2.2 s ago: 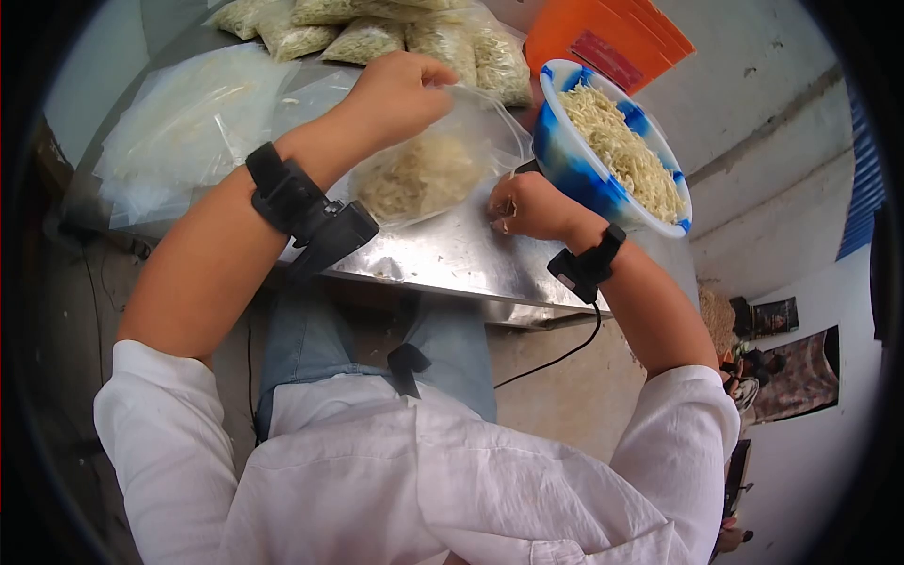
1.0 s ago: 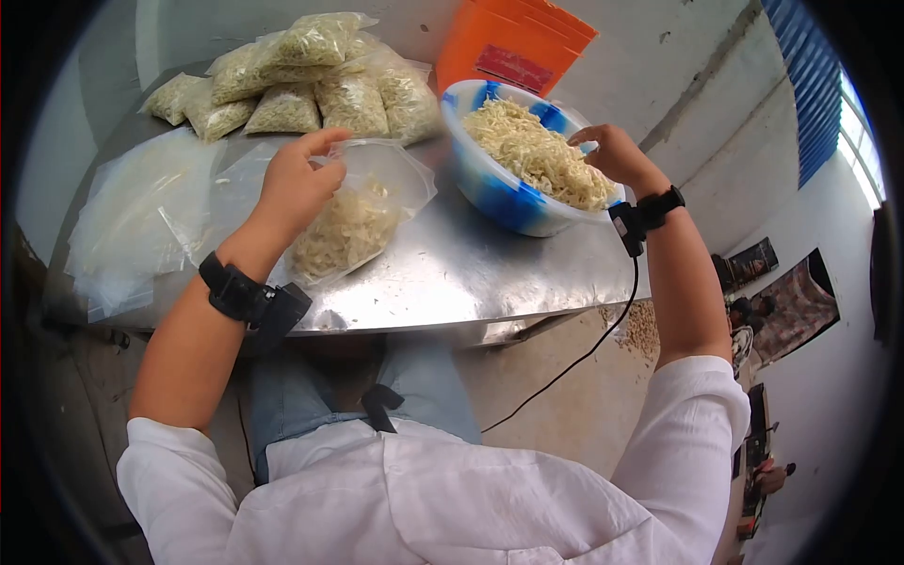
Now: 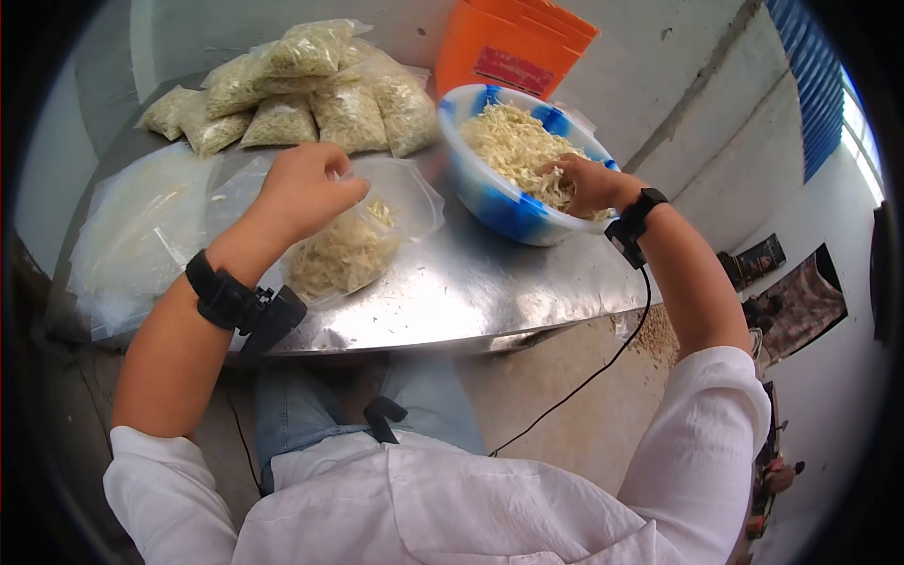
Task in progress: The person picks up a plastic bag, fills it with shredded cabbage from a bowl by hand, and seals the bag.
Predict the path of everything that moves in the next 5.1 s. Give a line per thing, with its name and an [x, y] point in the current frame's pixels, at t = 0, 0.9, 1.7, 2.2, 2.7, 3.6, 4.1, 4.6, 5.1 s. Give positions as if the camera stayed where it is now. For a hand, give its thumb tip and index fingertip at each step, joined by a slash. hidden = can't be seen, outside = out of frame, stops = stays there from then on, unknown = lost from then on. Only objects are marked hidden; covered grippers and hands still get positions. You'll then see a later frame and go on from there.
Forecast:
clear plastic zip bag of shredded cabbage: [360, 233] [363, 236] [362, 236] [362, 236] [358, 232] [357, 230] [349, 237] [348, 242] [328, 227]
handful of shredded cabbage: hidden hidden hidden [587, 191] [566, 133] [426, 146] [397, 210] [374, 219] hidden
left hand: [356, 186]/[337, 173] [367, 179]/[358, 172] [360, 180]/[357, 176] [364, 178]/[359, 165] [362, 171]/[352, 172] [358, 156]/[346, 171] [355, 155]/[348, 168] [371, 150]/[359, 165] [330, 137]/[330, 151]
right hand: [567, 213]/[544, 175] [552, 169]/[531, 141] [575, 217]/[562, 179] [589, 203]/[571, 174] [573, 142]/[561, 113] [412, 175]/[401, 142] [395, 229]/[369, 193] [373, 240]/[353, 204] [364, 216]/[342, 189]

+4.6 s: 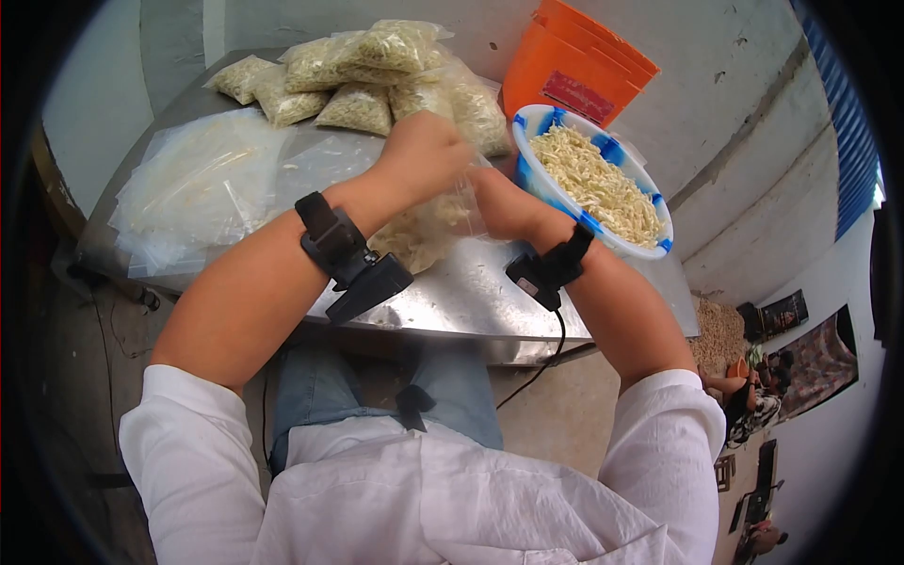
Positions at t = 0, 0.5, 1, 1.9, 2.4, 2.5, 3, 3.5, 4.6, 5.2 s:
clear plastic zip bag of shredded cabbage: [428, 226] [412, 209] [403, 203] [403, 212] [402, 208] [416, 199] [435, 193] [444, 187] [436, 194] [422, 190]
handful of shredded cabbage: hidden hidden hidden hidden hidden hidden hidden hidden [618, 210] [631, 154]
left hand: [464, 147]/[449, 159] [427, 129]/[426, 141] [398, 128]/[392, 144] [416, 134]/[415, 148] [418, 117]/[420, 128] [413, 109]/[416, 117] [421, 117]/[424, 122] [415, 135]/[425, 139] [416, 138]/[423, 143] [432, 112]/[427, 124]
right hand: [448, 229]/[435, 194] [447, 205]/[427, 178] [450, 151]/[450, 152] [462, 193]/[457, 188] [425, 192]/[408, 184] [453, 174]/[437, 164] [603, 160]/[600, 152] [541, 179]/[530, 168] [612, 227]/[603, 184] [635, 184]/[629, 153]

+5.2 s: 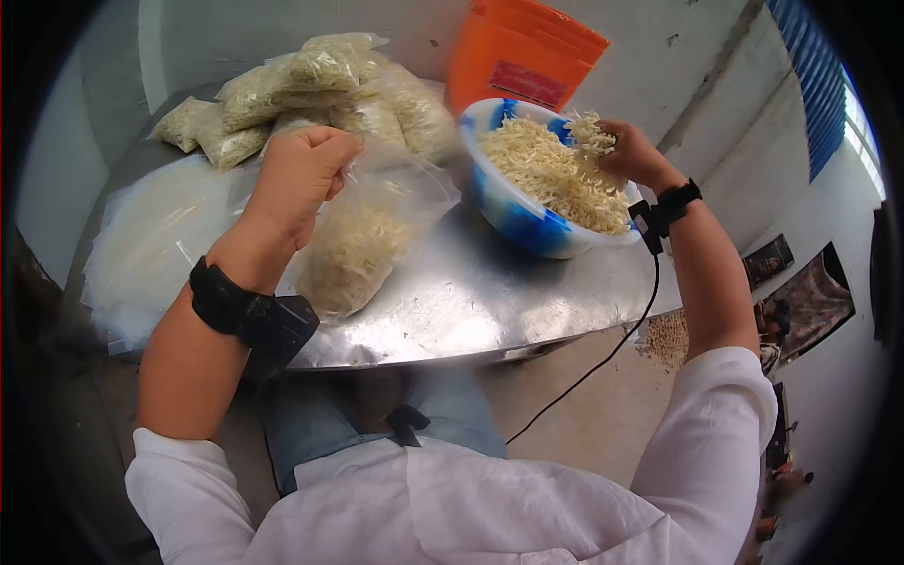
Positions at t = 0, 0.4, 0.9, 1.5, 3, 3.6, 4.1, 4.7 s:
clear plastic zip bag of shredded cabbage: [367, 229] [370, 258] [373, 248] [370, 233] [355, 248] [397, 274] [390, 272] [381, 261]
handful of shredded cabbage: [590, 138] [591, 139] [588, 137] [470, 87] [387, 214] [406, 224] [404, 226] [397, 208]
left hand: [363, 141]/[360, 156] [390, 171]/[377, 185] [395, 153]/[389, 158] [380, 134]/[379, 146] [378, 143]/[375, 152] [385, 153]/[380, 164] [397, 156]/[395, 164] [357, 169]/[353, 176]
right hand: [599, 170]/[588, 137] [601, 160]/[590, 133] [600, 155]/[587, 125] [480, 118]/[461, 69] [392, 246]/[367, 209] [428, 237]/[391, 212] [423, 225]/[421, 215] [415, 226]/[376, 201]

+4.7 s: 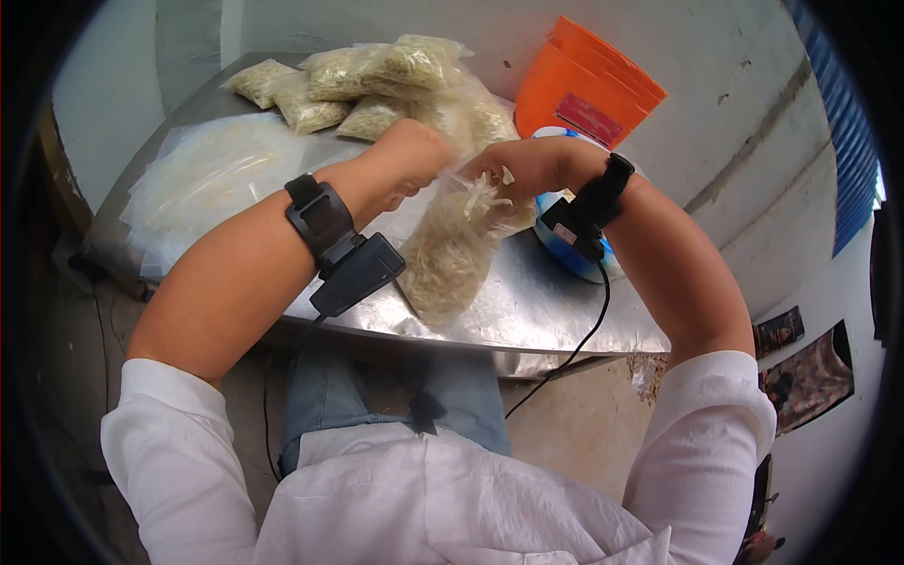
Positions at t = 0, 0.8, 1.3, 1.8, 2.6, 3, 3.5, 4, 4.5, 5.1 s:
clear plastic zip bag of shredded cabbage: [455, 243] [444, 237] [419, 225] [412, 250] [418, 134] [414, 173] [457, 179] [458, 192] [478, 201] [513, 225]
left hand: [452, 158]/[447, 163] [457, 142]/[453, 148] [435, 118]/[433, 124] [414, 171]/[401, 176] [408, 39]/[399, 46] [405, 90]/[401, 94] [455, 91]/[453, 95] [447, 107]/[445, 103] [475, 129]/[483, 120] [493, 215]/[495, 209]
right hand: [492, 219]/[458, 191] [464, 197]/[457, 185] [509, 202]/[477, 189] [480, 215]/[475, 210] [503, 111]/[498, 101] [514, 153]/[510, 141] [465, 220]/[460, 215] [529, 238]/[522, 231] [634, 206]/[619, 198] [595, 239]/[572, 213]

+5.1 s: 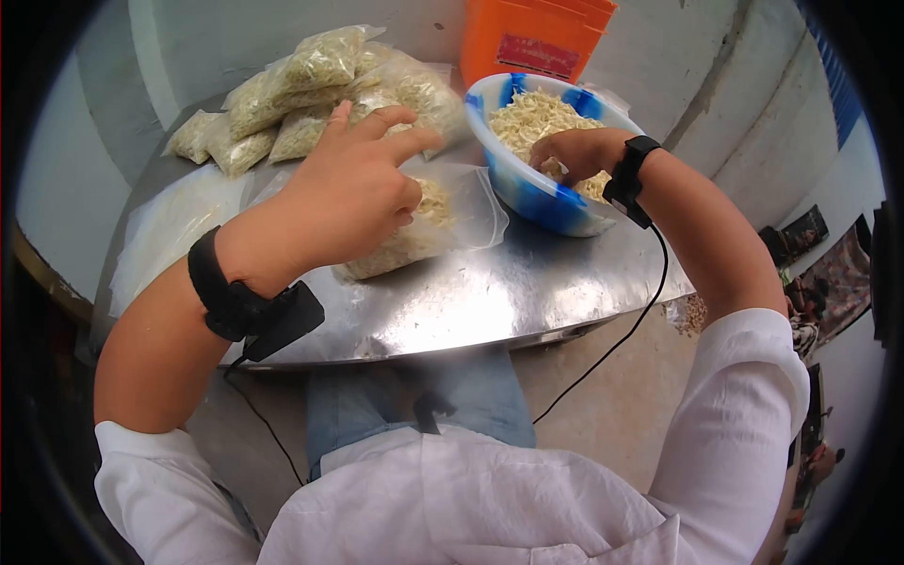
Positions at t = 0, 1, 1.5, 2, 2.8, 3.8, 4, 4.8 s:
clear plastic zip bag of shredded cabbage: [424, 219] [357, 197] [360, 198] [349, 197] [337, 208] [324, 217] [324, 217] [332, 212]
handful of shredded cabbage: hidden [604, 179] [600, 143] [598, 92] [379, 76] [360, 142] hidden hidden
left hand: [396, 215]/[396, 208] [297, 170]/[289, 169] [311, 157]/[301, 156] [301, 149]/[294, 147] [299, 142]/[297, 140] [290, 155]/[285, 158] [293, 156]/[281, 159] [298, 150]/[296, 146]
right hand: [566, 190]/[532, 167] [614, 196]/[596, 171] [615, 146]/[604, 122] [606, 101]/[597, 76] [382, 98]/[365, 68] [369, 150]/[337, 135] [371, 154]/[351, 148] [310, 157]/[318, 143]

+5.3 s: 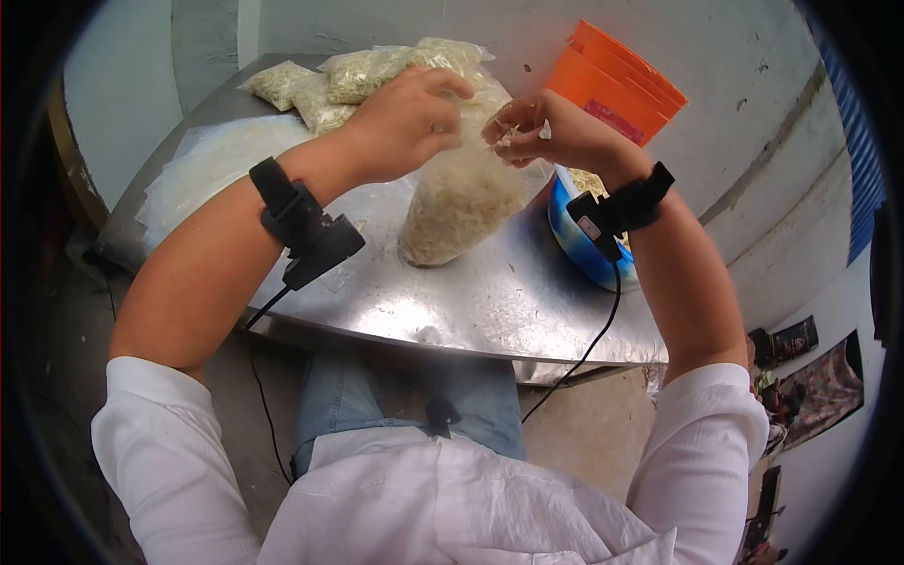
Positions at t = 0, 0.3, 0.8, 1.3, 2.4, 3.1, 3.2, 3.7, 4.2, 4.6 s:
clear plastic zip bag of shredded cabbage: [463, 195] [467, 198] [477, 196] [484, 207] [514, 220] [500, 223] [497, 216] [469, 205] [467, 209] [458, 212]
left hand: [447, 139]/[443, 135] [446, 141]/[443, 138] [435, 148]/[431, 144] [440, 146]/[435, 143] [491, 227]/[496, 222] [443, 180]/[435, 172] [433, 173]/[428, 165] [420, 145]/[420, 129] [403, 157]/[410, 149] [390, 160]/[397, 153]
right hand: [502, 145]/[492, 134] [502, 162]/[485, 149] [718, 109]/[713, 94] [682, 204]/[674, 181] [544, 165]/[542, 155] [567, 174]/[565, 174] [578, 167]/[571, 165] [521, 264]/[517, 254] [504, 231]/[500, 228] [488, 215]/[483, 208]

